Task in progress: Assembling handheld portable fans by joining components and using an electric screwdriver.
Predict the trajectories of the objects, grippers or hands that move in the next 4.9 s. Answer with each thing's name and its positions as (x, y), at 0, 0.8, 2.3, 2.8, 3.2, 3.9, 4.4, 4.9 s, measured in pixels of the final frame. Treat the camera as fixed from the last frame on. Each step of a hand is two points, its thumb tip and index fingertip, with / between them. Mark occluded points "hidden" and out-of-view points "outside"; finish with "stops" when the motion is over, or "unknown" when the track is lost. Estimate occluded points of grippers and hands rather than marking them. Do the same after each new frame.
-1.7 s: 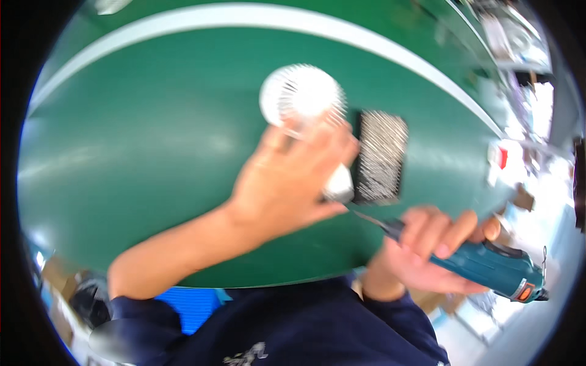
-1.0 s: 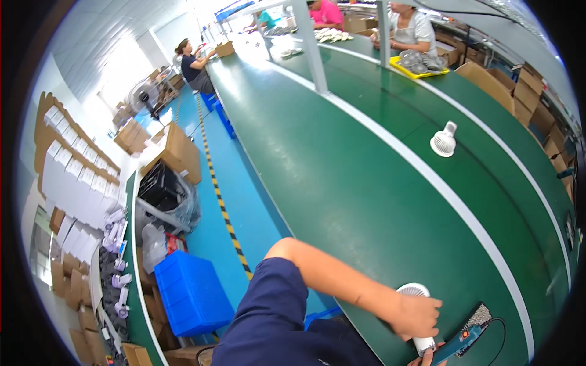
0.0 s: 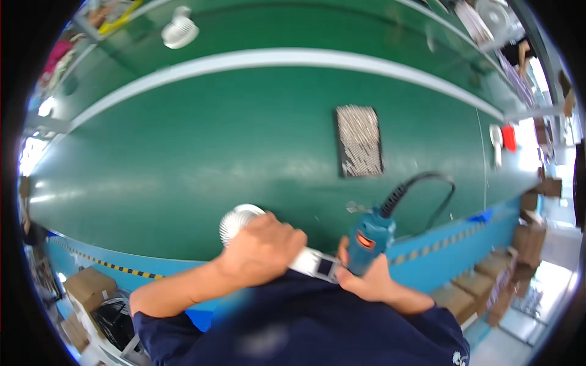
teal electric screwdriver: (366, 243) (413, 195) (388, 190) (385, 183) (437, 198) (447, 221) (455, 224) (463, 227)
white handheld fan: (275, 246) (289, 222) (322, 232) (317, 223) (382, 175) (475, 153) (489, 153) (489, 153)
white handheld fan: (180, 29) (180, 29) (180, 29) (180, 29) (180, 29) (180, 29) (180, 29) (277, 39)
left hand: (287, 248)/(285, 248) (296, 229)/(299, 227) (339, 236)/(336, 240) (328, 230)/(330, 232) (387, 197)/(397, 193) (458, 161)/(475, 152) (311, 15)/outside (254, 54)/(271, 26)
right hand: (335, 267)/(347, 256) (404, 201)/(391, 192) (380, 191)/(363, 195) (385, 193)/(377, 184) (429, 201)/(434, 196) (447, 218)/(448, 212) (462, 227)/(462, 216) (465, 225)/(463, 214)

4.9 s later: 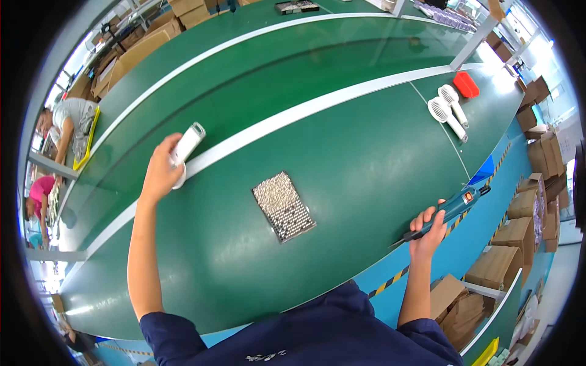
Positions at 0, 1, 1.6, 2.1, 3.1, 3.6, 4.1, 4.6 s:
teal electric screwdriver: (444, 213) (319, 199) (304, 203) (291, 217) (275, 257) (275, 260) (268, 264) (266, 263)
white handheld fan: (183, 152) (238, 228) (238, 222) (238, 221) (238, 222) (238, 222) (237, 222) hidden
left hand: (180, 167)/(179, 137) (258, 259)/(251, 225) (274, 260)/(254, 220) (278, 254)/(249, 215) (278, 252)/(251, 213) unknown
right hand: (444, 211)/(439, 200) (365, 236)/(287, 175) (351, 237)/(274, 170) (329, 266)/(264, 193) (295, 297)/(253, 231) (290, 305)/(255, 236) (286, 308)/(247, 240) (285, 305)/(245, 239)

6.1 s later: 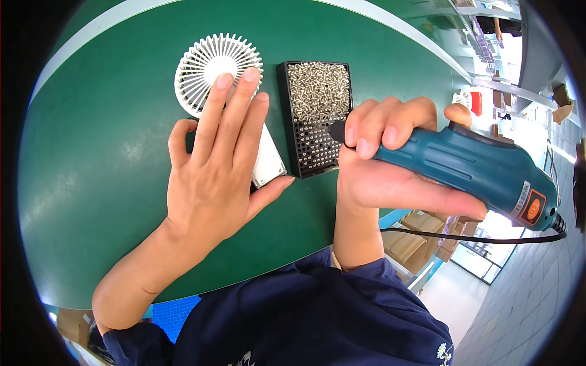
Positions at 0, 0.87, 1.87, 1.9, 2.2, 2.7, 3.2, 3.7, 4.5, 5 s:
teal electric screwdriver: (449, 165) (448, 203) (392, 281) (394, 274) (438, 224) (395, 173) (335, 189) (350, 191) (337, 231) (298, 207)
white handheld fan: (234, 110) (231, 113) (230, 115) (230, 115) (233, 111) (228, 154) (249, 207) (248, 225) (240, 277) (233, 265)
left hand: (268, 177)/(255, 99) (273, 178)/(255, 100) (276, 166)/(258, 99) (277, 167)/(257, 100) (283, 180)/(261, 100) (260, 217)/(264, 153) (270, 194)/(273, 188) (263, 203)/(264, 198) (270, 249)/(271, 244) (264, 239)/(264, 236)
right hand: (471, 230)/(469, 100) (494, 269)/(499, 155) (417, 343)/(418, 241) (423, 340)/(427, 236) (468, 262)/(451, 182) (392, 178)/(374, 166) (303, 212)/(307, 198) (300, 213)/(307, 203) (301, 259)/(298, 258) (279, 248)/(278, 246)

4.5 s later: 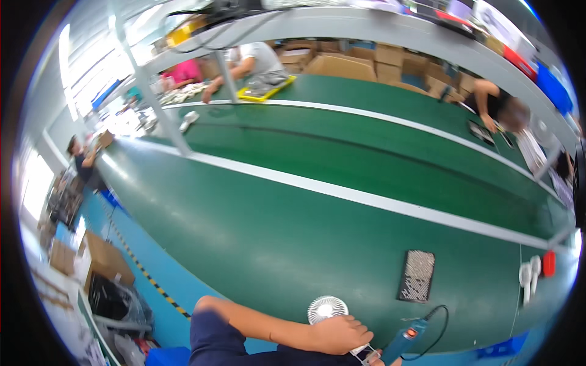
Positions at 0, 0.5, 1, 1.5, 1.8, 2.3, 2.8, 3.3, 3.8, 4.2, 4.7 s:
teal electric screwdriver: (401, 342) (385, 321) (455, 324) (515, 304) (514, 302) (517, 305) (509, 309) (480, 227) (468, 235) (465, 231) (470, 230)
white handheld fan: (341, 328) (343, 317) (421, 293) (513, 274) (517, 271) stops
left hand: (355, 342)/(358, 337) (357, 333)/(359, 328) (377, 333)/(391, 328) (357, 284)/(361, 279) (357, 280)/(360, 276) (363, 281)/(365, 276) (341, 212)/(332, 191) (339, 200)/(328, 184) unknown
right hand: (370, 353)/(368, 354) (363, 338)/(362, 340) (437, 329)/(434, 329) (513, 295)/(511, 298) (515, 289)/(514, 291) (518, 293)/(517, 295) (519, 301)/(511, 301) (492, 233)/(482, 220) (482, 235)/(472, 227) (479, 230)/(468, 223) (486, 229)/(475, 223)

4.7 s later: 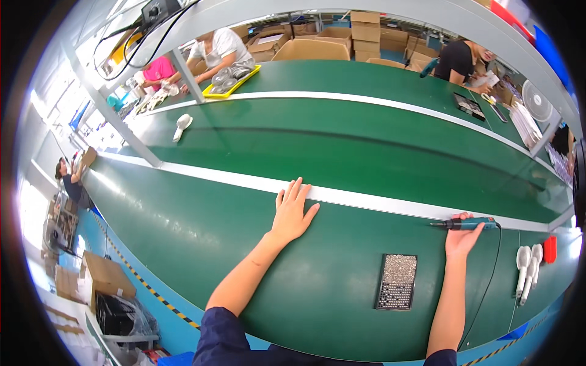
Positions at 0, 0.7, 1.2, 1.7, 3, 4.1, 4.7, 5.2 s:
teal electric screwdriver: (467, 223) (469, 232) (471, 235) (470, 236) (460, 220) (462, 303) (477, 291) (483, 290)
white handheld fan: (182, 126) (182, 126) (182, 126) (214, 118) (362, 283) (357, 306) (363, 312) (363, 312)
left hand: (316, 203)/(307, 183) (183, 161)/(172, 150) (184, 143)/(183, 136) (188, 138)/(192, 124) (349, 263)/(344, 239) (356, 290)/(363, 265) (377, 310)/(393, 286) (378, 304)/(393, 283)
right hand: (485, 222)/(473, 215) (487, 230)/(475, 224) (486, 232)/(475, 226) (488, 233)/(476, 226) (476, 219)/(464, 213) (463, 327)/(459, 274) (485, 312)/(479, 269) (490, 308)/(482, 268)

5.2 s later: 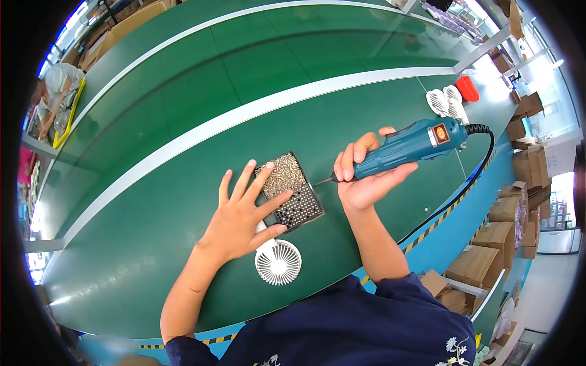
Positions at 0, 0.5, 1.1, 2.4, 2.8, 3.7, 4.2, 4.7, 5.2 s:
teal electric screwdriver: (398, 151) (392, 143) (385, 152) (390, 137) (388, 138) (376, 175) (351, 170) (370, 176) (344, 184)
white handheld fan: (274, 249) (274, 249) (274, 249) (274, 249) (274, 249) (266, 245) (263, 245) (268, 249) (267, 247)
left hand: (286, 226)/(288, 195) (287, 219)/(290, 185) (291, 224)/(295, 194) (272, 196)/(269, 150) (278, 194)/(273, 147) (257, 210)/(260, 196) (263, 212)/(262, 194) (282, 220)/(277, 206) (276, 225)/(273, 219)
right hand: (422, 168)/(382, 127) (416, 163)/(372, 123) (405, 169)/(364, 133) (415, 153)/(364, 122) (415, 152)/(362, 123) (400, 202)/(343, 141) (377, 197)/(321, 142) (400, 196)/(350, 149) (368, 209)/(312, 166)

